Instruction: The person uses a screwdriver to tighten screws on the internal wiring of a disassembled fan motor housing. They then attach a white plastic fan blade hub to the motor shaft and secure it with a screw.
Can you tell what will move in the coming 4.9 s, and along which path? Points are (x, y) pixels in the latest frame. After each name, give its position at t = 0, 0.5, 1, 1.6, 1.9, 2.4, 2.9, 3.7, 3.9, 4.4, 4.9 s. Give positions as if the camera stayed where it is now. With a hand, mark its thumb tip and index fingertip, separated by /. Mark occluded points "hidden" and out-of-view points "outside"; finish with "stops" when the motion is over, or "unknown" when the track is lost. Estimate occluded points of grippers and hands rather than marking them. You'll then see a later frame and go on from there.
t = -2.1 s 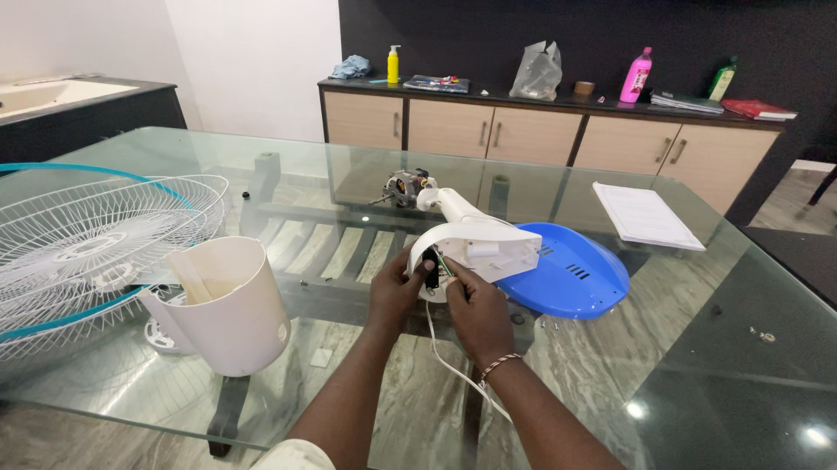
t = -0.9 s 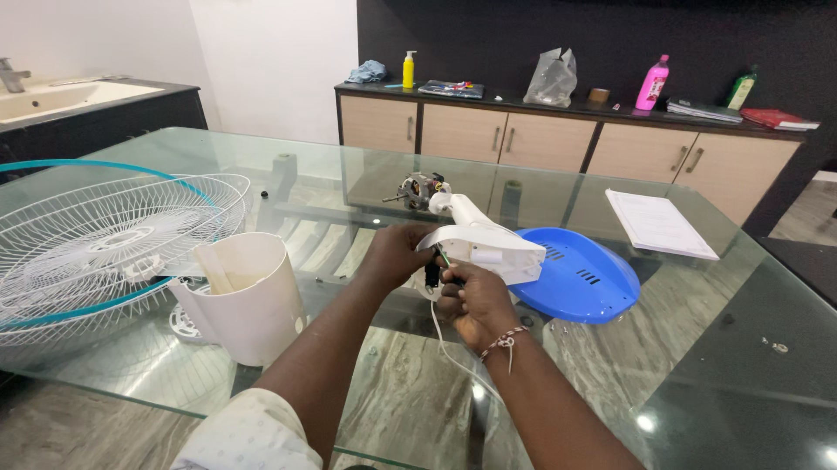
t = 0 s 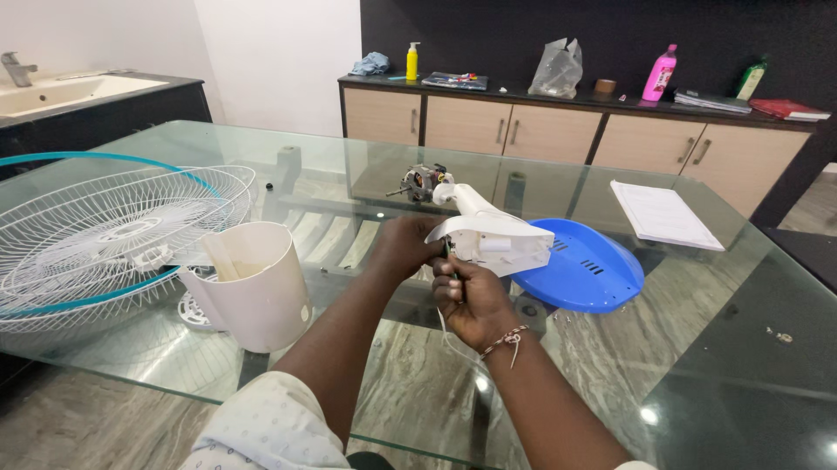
green-handled screwdriver: (455, 270) (452, 268) (455, 269) (458, 265) (456, 256) (456, 252) stops
right hand: (451, 256)/(444, 258) (456, 266)/(431, 264) (457, 264)/(434, 262) (461, 261)/(439, 262) (461, 259)/(453, 257) (463, 261)/(458, 253) (459, 251)/(447, 248) (455, 261)/(451, 281) (459, 258)/(452, 257) (462, 253)/(454, 243) (456, 257)/(457, 271)

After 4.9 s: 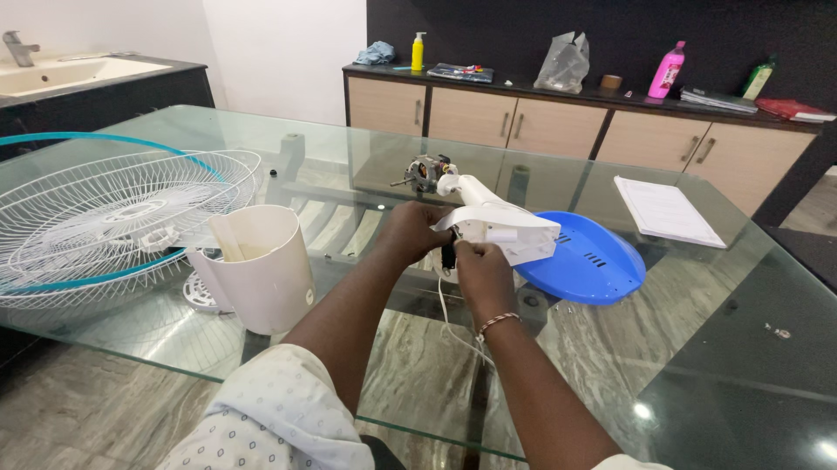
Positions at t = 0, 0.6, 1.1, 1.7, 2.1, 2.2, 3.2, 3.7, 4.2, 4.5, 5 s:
green-handled screwdriver: (458, 236) (470, 271) (465, 270) (460, 246) (464, 271) (467, 268) (467, 271) (459, 251) (457, 251) hidden hidden
right hand: (462, 245)/(463, 260) (462, 247)/(462, 247) (454, 250)/(441, 247) (451, 257)/(454, 253) (460, 250)/(459, 248) (461, 242)/(461, 242) (452, 241)/(459, 249) (460, 222)/(461, 237) (460, 222)/(459, 233) (457, 224)/(460, 234) (452, 224)/(458, 238)

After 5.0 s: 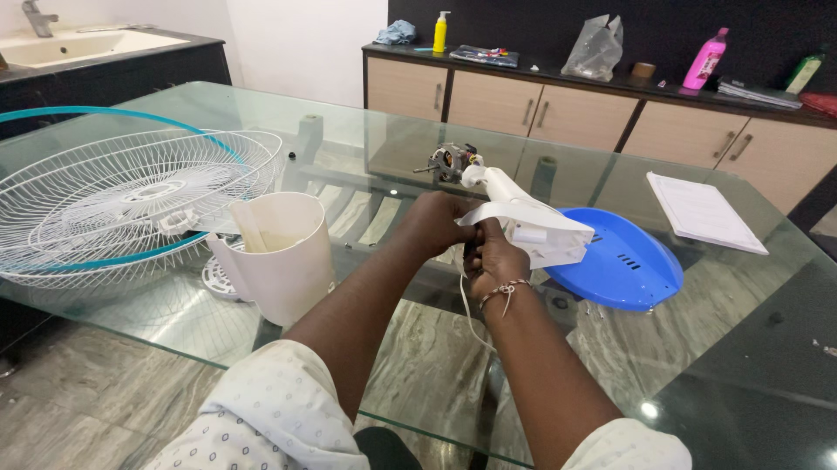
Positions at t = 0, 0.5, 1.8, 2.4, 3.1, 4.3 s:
green-handled screwdriver: hidden hidden (536, 277) (543, 283) (532, 283) (576, 273)
left hand: (478, 236)/(471, 211) (475, 235)/(472, 213) (463, 269)/(448, 224) (459, 275)/(447, 245) (497, 297)/(528, 284) (545, 298)/(533, 280)
right hand: (478, 216)/(484, 231) (477, 218)/(482, 229) (515, 292)/(530, 301) (526, 290)/(529, 294) (519, 299)/(520, 293) (566, 280)/(559, 278)

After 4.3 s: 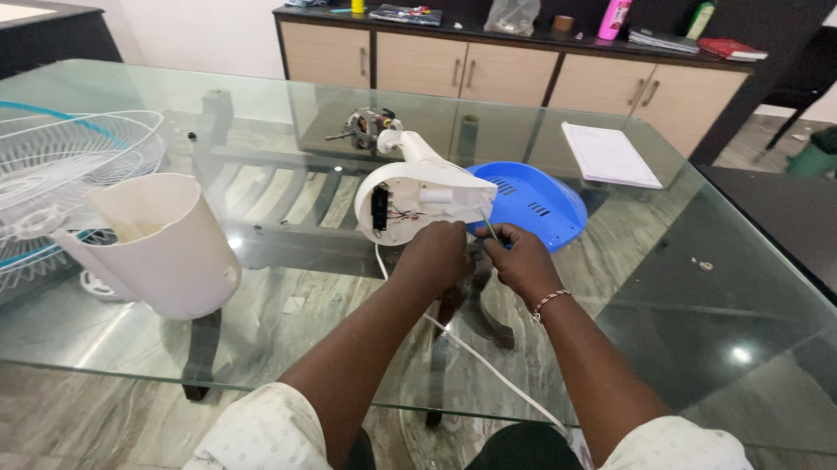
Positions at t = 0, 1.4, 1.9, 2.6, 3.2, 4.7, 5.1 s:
green-handled screwdriver: (494, 235) (557, 245) (553, 245) (560, 241) (516, 109) (399, 163) (402, 165)
white fan body with motor and cord: (420, 187) (420, 187) (420, 187) (420, 187) (420, 187) (404, 205) (410, 212)
left hand: (468, 262)/(455, 246) (533, 251)/(526, 247) (526, 249)/(524, 246) (516, 240)/(521, 241) (495, 118)/(498, 119) (392, 181)/(388, 207) (394, 184)/(400, 212)
right hand: (485, 242)/(479, 241) (543, 256)/(546, 253) (539, 258)/(542, 254) (543, 253)/(550, 243) (514, 112)/(518, 94) (395, 170)/(405, 178) (400, 175)/(411, 181)

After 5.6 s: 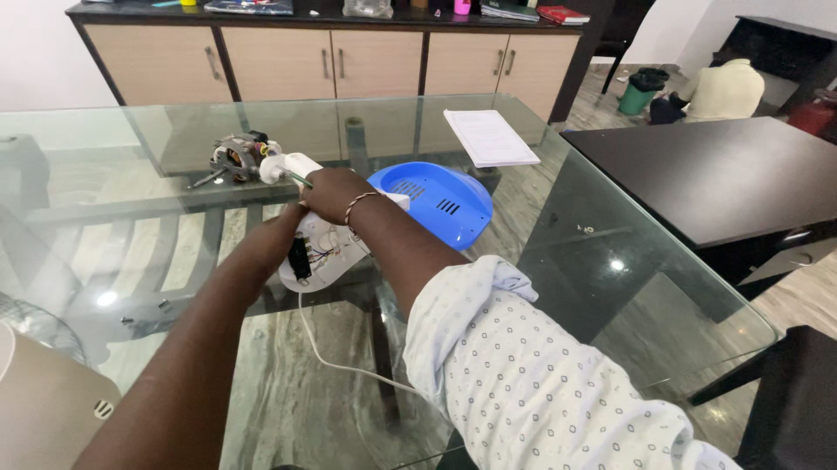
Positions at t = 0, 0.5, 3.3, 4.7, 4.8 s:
green-handled screwdriver: (299, 179) (302, 169) (284, 171) (333, 164) (340, 161)
white fan body with motor and cord: (324, 227) (323, 220) (327, 218) (336, 201) (343, 198)
left hand: (301, 203)/(308, 233) (288, 189)/(277, 188) (255, 117)/(270, 137) (332, 184)/(351, 217) (343, 185)/(363, 210)
right hand: (303, 196)/(312, 193) (296, 181)/(308, 183) (452, 83)/(467, 36) (333, 171)/(338, 166) (342, 170)/(345, 164)

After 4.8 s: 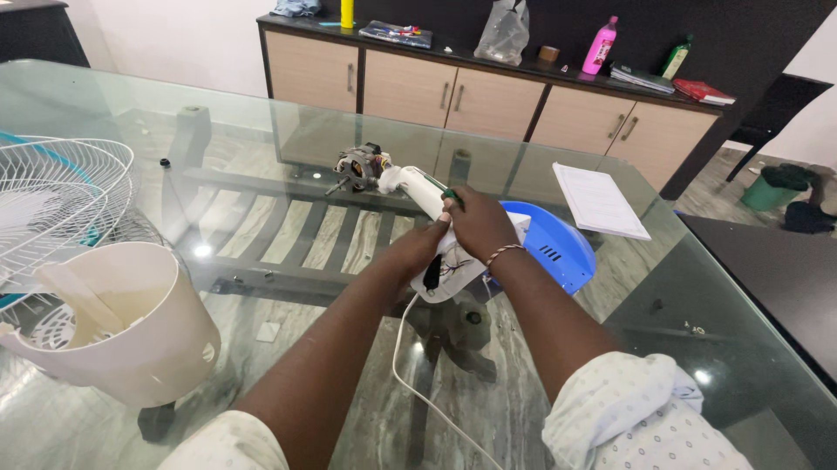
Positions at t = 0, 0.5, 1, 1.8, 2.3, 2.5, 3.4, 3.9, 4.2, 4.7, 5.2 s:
green-handled screwdriver: (447, 193) (481, 200) (470, 181) (430, 212) (421, 229) (421, 236) (428, 241) (425, 235) stops
white fan body with motor and cord: (442, 228) (463, 219) (467, 217) (464, 231) (450, 240) (442, 246) (444, 240) (439, 238) stops
left hand: (444, 216)/(455, 243) (469, 224)/(475, 245) (396, 262)/(385, 249) (393, 268)/(357, 219) (380, 229)/(361, 193) (375, 216)/(362, 176) (373, 238)/(359, 233) (374, 240)/(357, 227) (353, 234)/(340, 221) (335, 251)/(309, 207) (317, 290)/(267, 238)
right hand: (447, 202)/(451, 196) (479, 208)/(476, 211) (468, 194)/(477, 189) (451, 220)/(441, 189) (432, 237)/(415, 205) (432, 244)/(408, 217) (427, 249)/(402, 221) (422, 245)/(405, 221) stops

